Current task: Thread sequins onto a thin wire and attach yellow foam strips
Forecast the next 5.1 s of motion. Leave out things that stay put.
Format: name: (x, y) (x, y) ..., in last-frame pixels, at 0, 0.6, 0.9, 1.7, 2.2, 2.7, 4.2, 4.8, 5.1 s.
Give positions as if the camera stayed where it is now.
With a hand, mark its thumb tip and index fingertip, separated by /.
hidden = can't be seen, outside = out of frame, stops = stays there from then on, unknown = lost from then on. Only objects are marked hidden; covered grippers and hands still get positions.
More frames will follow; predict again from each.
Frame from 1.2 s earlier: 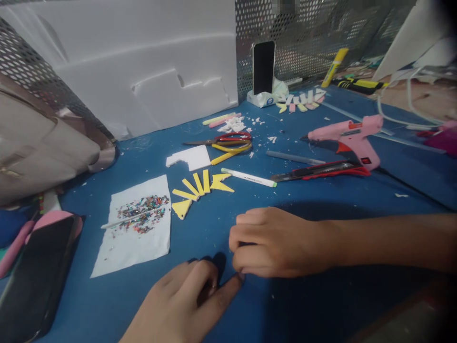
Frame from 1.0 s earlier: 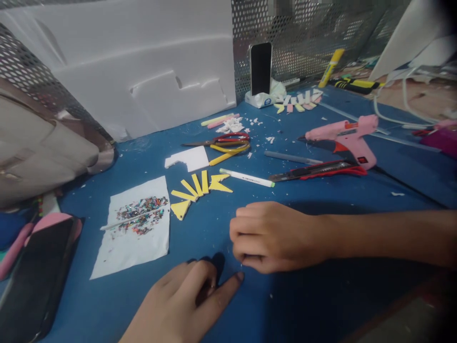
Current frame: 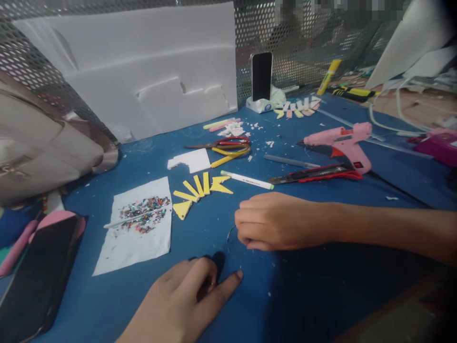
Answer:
thin wire: (230, 236) (231, 233) (232, 231) (229, 246) (228, 243) (228, 243) (229, 242) hidden hidden
left hand: (219, 293)/(242, 270) (219, 293)/(240, 271) (219, 292)/(241, 270) (207, 273)/(219, 248) stops
right hand: (247, 246)/(251, 241) (248, 242)/(244, 245) (249, 242)/(248, 244) (240, 255)/(241, 255) (236, 262)/(239, 262) (235, 261)/(239, 261) (235, 261)/(240, 258) (235, 264)/(241, 260) (232, 270)/(238, 265)

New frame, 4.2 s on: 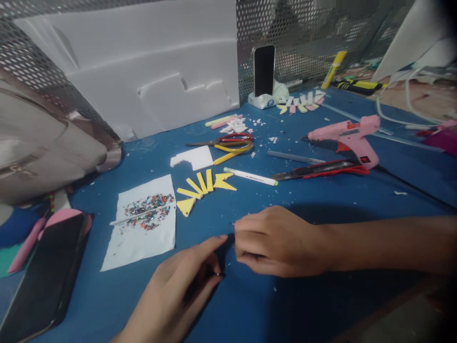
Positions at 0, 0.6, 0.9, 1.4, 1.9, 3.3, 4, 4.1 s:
left hand: (210, 272)/(224, 242) (211, 270)/(224, 242) (213, 272)/(226, 246) (210, 273)/(211, 242) (210, 284)/(219, 266) (139, 230)/(142, 232) (144, 232)/(144, 236) (137, 231)/(141, 230)
right hand: (240, 257)/(245, 254) (240, 260)/(246, 256) (237, 266)/(243, 261) (221, 272)/(219, 273) (230, 270)/(226, 272) (215, 267)/(214, 269) stops

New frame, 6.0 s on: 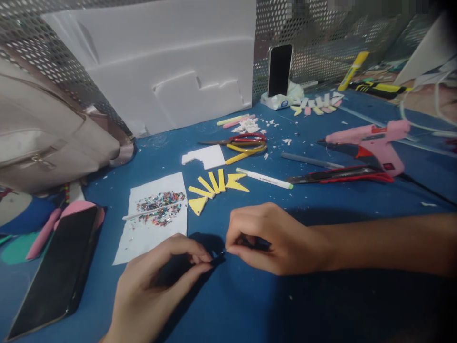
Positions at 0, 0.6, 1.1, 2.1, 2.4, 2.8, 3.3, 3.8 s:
thin wire: (222, 252) (220, 253) (221, 254) (221, 256) (218, 264) (231, 251) (223, 268) (221, 249)
left hand: (207, 263)/(205, 260) (205, 261)/(207, 260) (203, 264)/(208, 256) (205, 264)/(212, 253) (211, 264)/(200, 253) (215, 278)/(210, 278) (211, 270)/(207, 272) (205, 260)/(209, 269)
right hand: (234, 249)/(234, 254) (234, 253)/(237, 256) (235, 252)/(237, 254) (233, 255)/(232, 257) (229, 269)/(219, 265) (241, 257)/(236, 257) (235, 267)/(230, 270) (228, 249)/(226, 249)

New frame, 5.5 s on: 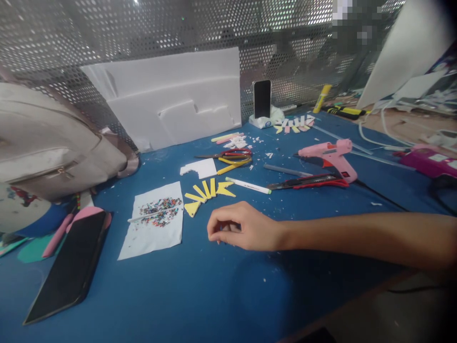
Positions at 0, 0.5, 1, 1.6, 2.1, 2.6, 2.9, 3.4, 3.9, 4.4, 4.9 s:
thin wire: (217, 242) (218, 243) (218, 243) (219, 243) (216, 230) (210, 236) (209, 236) (209, 237) (209, 241) (211, 246) (213, 252)
right hand: (215, 239)/(215, 242) (217, 240)/(215, 241) (216, 241)/(214, 242) (214, 240)/(215, 241) (219, 226)/(222, 227) (219, 236)/(221, 236) (220, 236)/(221, 235) (220, 236)/(221, 236) (220, 241)/(221, 242) (216, 249)/(212, 250) (222, 250)/(217, 251)

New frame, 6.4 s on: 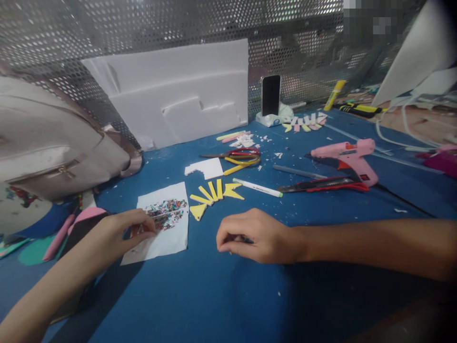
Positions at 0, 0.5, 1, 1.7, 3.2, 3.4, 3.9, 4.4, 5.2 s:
thin wire: (228, 252) (229, 253) (229, 248) (220, 251) (220, 253) (220, 253) (220, 263) (220, 273) (222, 275)
tiny sequin: hidden hidden (180, 238) (211, 260) (214, 260) (214, 260) hidden hidden hidden
left hand: (150, 231)/(153, 235) (156, 233)/(154, 235) (179, 236)/(175, 242) (208, 256)/(202, 251) (209, 257)/(204, 249) (209, 256)/(204, 249) (212, 258)/(205, 246) (215, 265)/(209, 251) (217, 275)/(215, 261)
right hand: (224, 249)/(225, 253) (225, 250)/(227, 252) (225, 243)/(226, 244) (230, 250)/(229, 250) (229, 252)/(229, 254) (229, 252)/(229, 254) (227, 259)/(227, 260) (225, 272)/(223, 268) (230, 273)/(227, 273)

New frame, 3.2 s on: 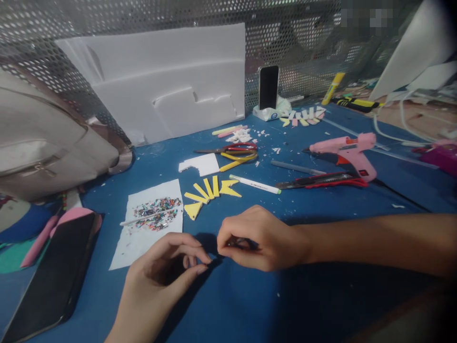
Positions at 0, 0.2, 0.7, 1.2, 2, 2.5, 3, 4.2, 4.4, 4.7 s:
thin wire: (216, 256) (216, 256) (216, 266) (216, 277) (219, 279) (217, 274) (216, 270) hidden hidden hidden
left hand: (204, 260)/(199, 251) (204, 259)/(199, 251) (207, 261)/(200, 248) (211, 268)/(204, 254) (213, 279)/(211, 265) (210, 274)/(209, 268) (208, 277)/(211, 276) (128, 221)/(125, 215) (143, 223)/(149, 222) (165, 227)/(169, 227)
right hand: (226, 255)/(226, 256) (226, 255)/(226, 256) (223, 262)/(224, 263) (222, 276)/(220, 271) (227, 277)/(224, 276) (227, 271)/(221, 271) (223, 272)/(222, 267) (221, 260)/(221, 264) stops

